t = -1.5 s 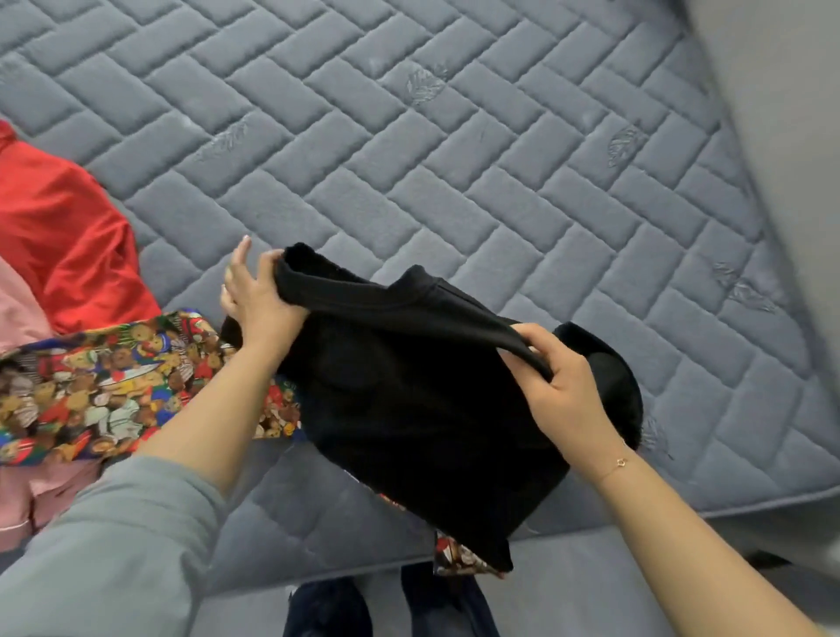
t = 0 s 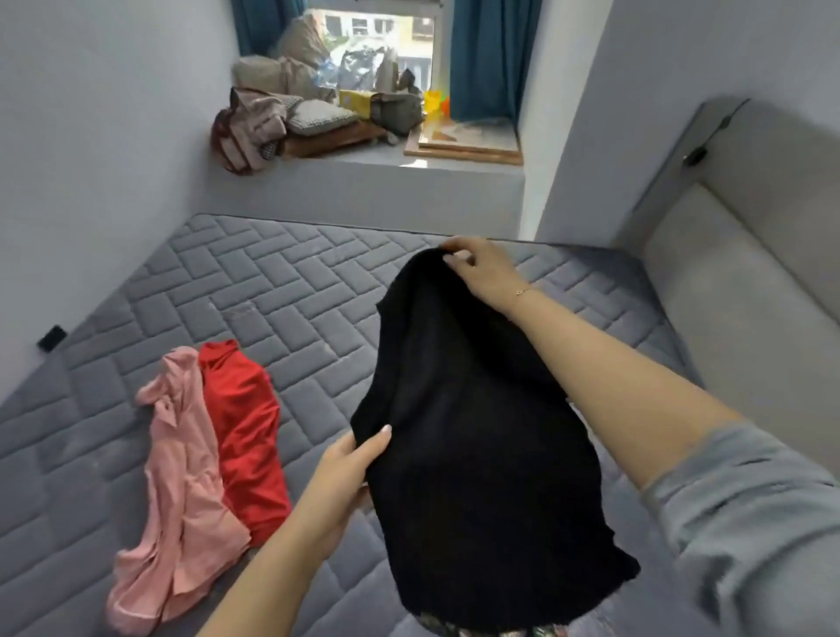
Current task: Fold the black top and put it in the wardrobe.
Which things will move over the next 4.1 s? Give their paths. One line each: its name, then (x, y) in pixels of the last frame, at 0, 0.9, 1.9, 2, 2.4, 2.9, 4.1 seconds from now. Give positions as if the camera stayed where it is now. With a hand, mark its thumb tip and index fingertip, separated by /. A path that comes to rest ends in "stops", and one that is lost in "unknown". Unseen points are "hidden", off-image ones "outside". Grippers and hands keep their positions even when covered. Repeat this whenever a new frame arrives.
black top with bear-print sleeve: (486, 453) (423, 513) (442, 578) (441, 592) (441, 576) (444, 512) (453, 517)
left hand: (392, 430)/(400, 426) (328, 633)/outside outside outside outside (346, 587)/(333, 583) (509, 523)/(499, 521)
right hand: (448, 259)/(440, 255) (473, 619)/(473, 606) outside outside (600, 620)/(598, 630) (544, 528)/(534, 519) (594, 550)/(605, 566)

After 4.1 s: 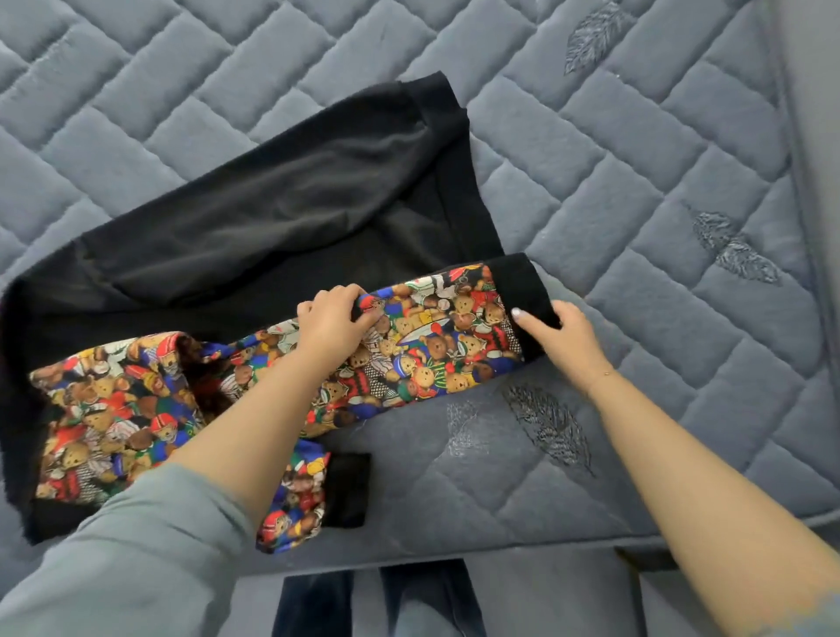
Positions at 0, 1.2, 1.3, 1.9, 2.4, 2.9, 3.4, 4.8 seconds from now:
black top with bear-print sleeve: (269, 315) (241, 314) (227, 323) (214, 321) (169, 331) (233, 312) (233, 306) (261, 302)
left hand: (377, 304)/(366, 302) (245, 357)/(255, 335) (152, 395)/(162, 375) (51, 506)/(38, 505) (76, 446)/(112, 438) (140, 394)/(169, 390) (137, 413)/(159, 401) (268, 333)/(258, 306)
right hand: (512, 317)/(528, 334) (331, 371)/(329, 357) (247, 419)/(261, 405) (226, 477)/(244, 464) (264, 342)/(279, 343) (356, 364)/(356, 370) (390, 261)/(375, 263) (388, 315)/(392, 265)

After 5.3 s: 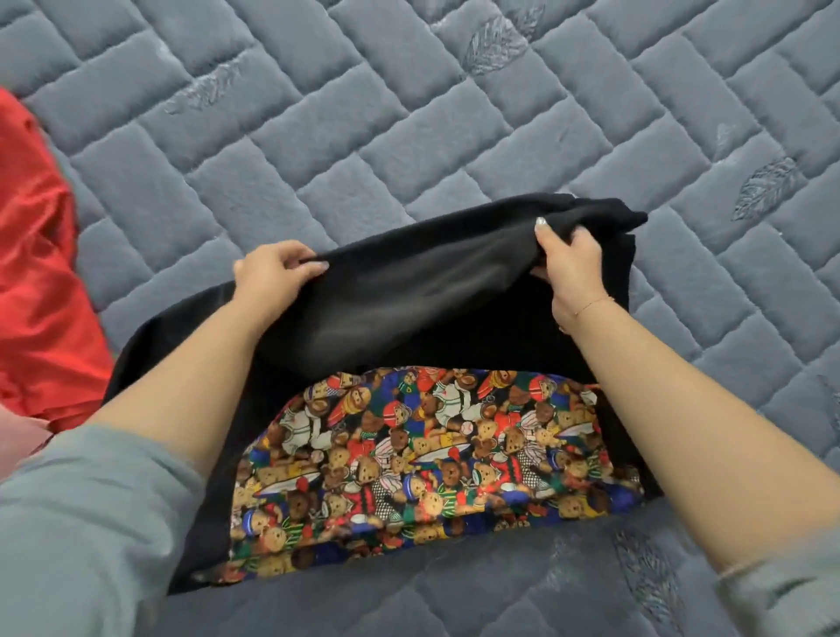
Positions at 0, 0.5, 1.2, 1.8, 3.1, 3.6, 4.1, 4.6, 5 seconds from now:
black top with bear-print sleeve: (400, 387) (391, 388) (388, 412) (371, 448) (334, 457) (365, 468) (387, 456) (393, 466) (361, 506)
left hand: (326, 262)/(318, 262) (265, 214)/(227, 170) (297, 303)/(292, 290) (311, 450)/(326, 427) (209, 519)/(221, 460) (246, 430)/(243, 415) (396, 477)/(374, 416) (581, 482)/(556, 420) (495, 443)/(523, 419)
right hand: (535, 223)/(536, 216) (509, 254)/(507, 226) (627, 324)/(623, 313) (517, 433)/(493, 420) (423, 357)/(413, 356) (579, 434)/(559, 436) (631, 454)/(652, 441) (670, 394)/(627, 398) (637, 410)/(563, 430)

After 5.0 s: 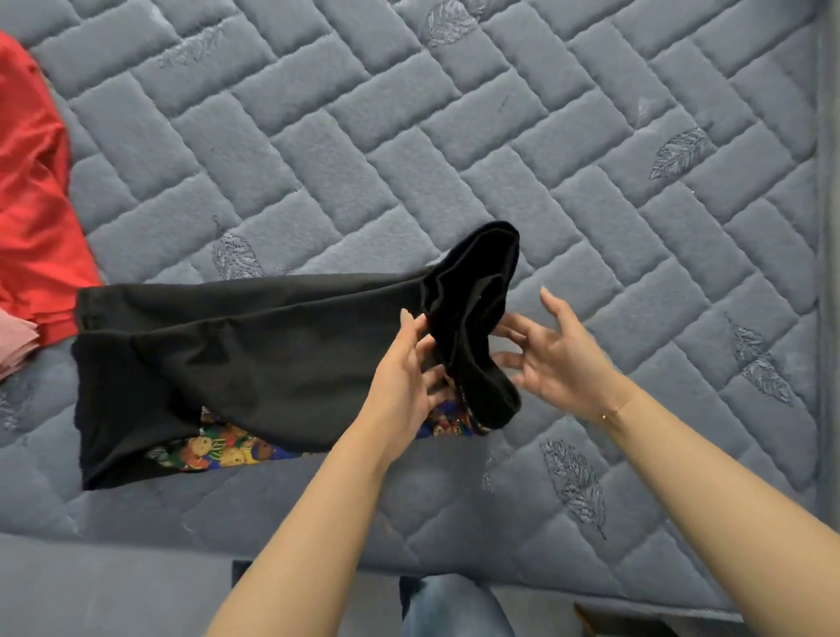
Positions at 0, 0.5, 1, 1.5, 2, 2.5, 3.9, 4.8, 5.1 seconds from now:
black top with bear-print sleeve: (302, 368) (131, 374) (157, 376) (163, 372) (140, 409) (73, 493) (278, 440) (275, 441) (211, 555)
left hand: (411, 309)/(444, 308) (13, 366)/(122, 354) (92, 404)/(87, 386) (103, 388)/(118, 386) (100, 431)/(83, 415) outside (160, 363)/(172, 376) (208, 445)/(224, 443) (108, 564)/(157, 521)
right hand: (535, 295)/(479, 319) (115, 383)/(108, 354) (146, 422)/(158, 347) (151, 434)/(155, 365) (174, 478)/(168, 418) (166, 426)/(153, 386) (310, 305)/(306, 320) (330, 399)/(340, 383) (271, 475)/(280, 439)

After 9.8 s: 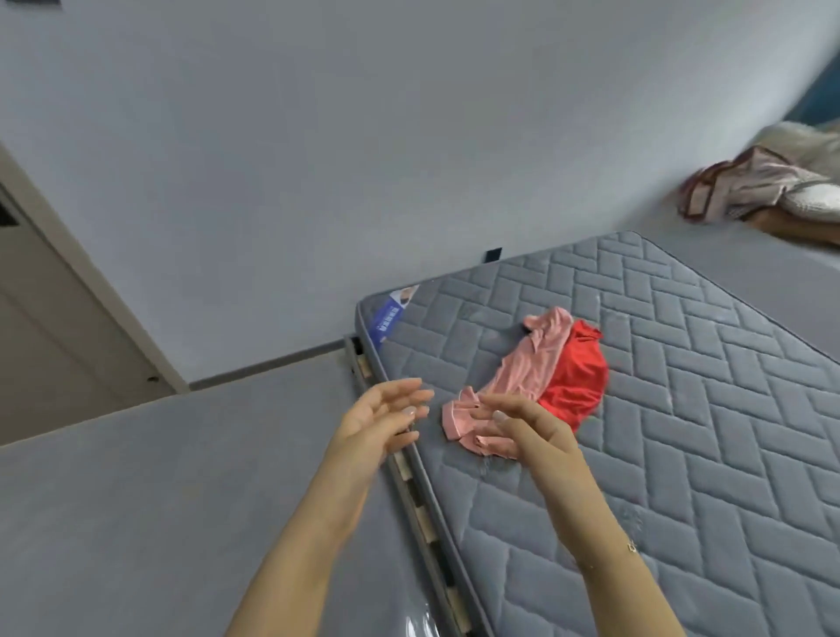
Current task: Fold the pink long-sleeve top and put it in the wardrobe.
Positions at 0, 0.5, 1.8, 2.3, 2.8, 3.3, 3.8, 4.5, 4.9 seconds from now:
pink long-sleeve top: (518, 378) (518, 378) (508, 390) (543, 476) (560, 550) (555, 553) (570, 557) (575, 558) (566, 561)
left hand: (411, 413)/(423, 386) (490, 349)/(499, 343) (474, 418)/(486, 411) (590, 590)/(609, 586) (541, 547)/(534, 510) (549, 546)/(539, 539) (571, 536)/(554, 526) (546, 538)/(551, 551) (539, 514)/(549, 528)
right hand: (497, 421)/(477, 405) (540, 368)/(536, 358) (529, 439)/(524, 440) (641, 618)/(624, 604) (605, 622)/(612, 602) (583, 622)/(604, 606) (582, 568)/(586, 558) (611, 589)/(597, 575) (586, 600)/(572, 584)

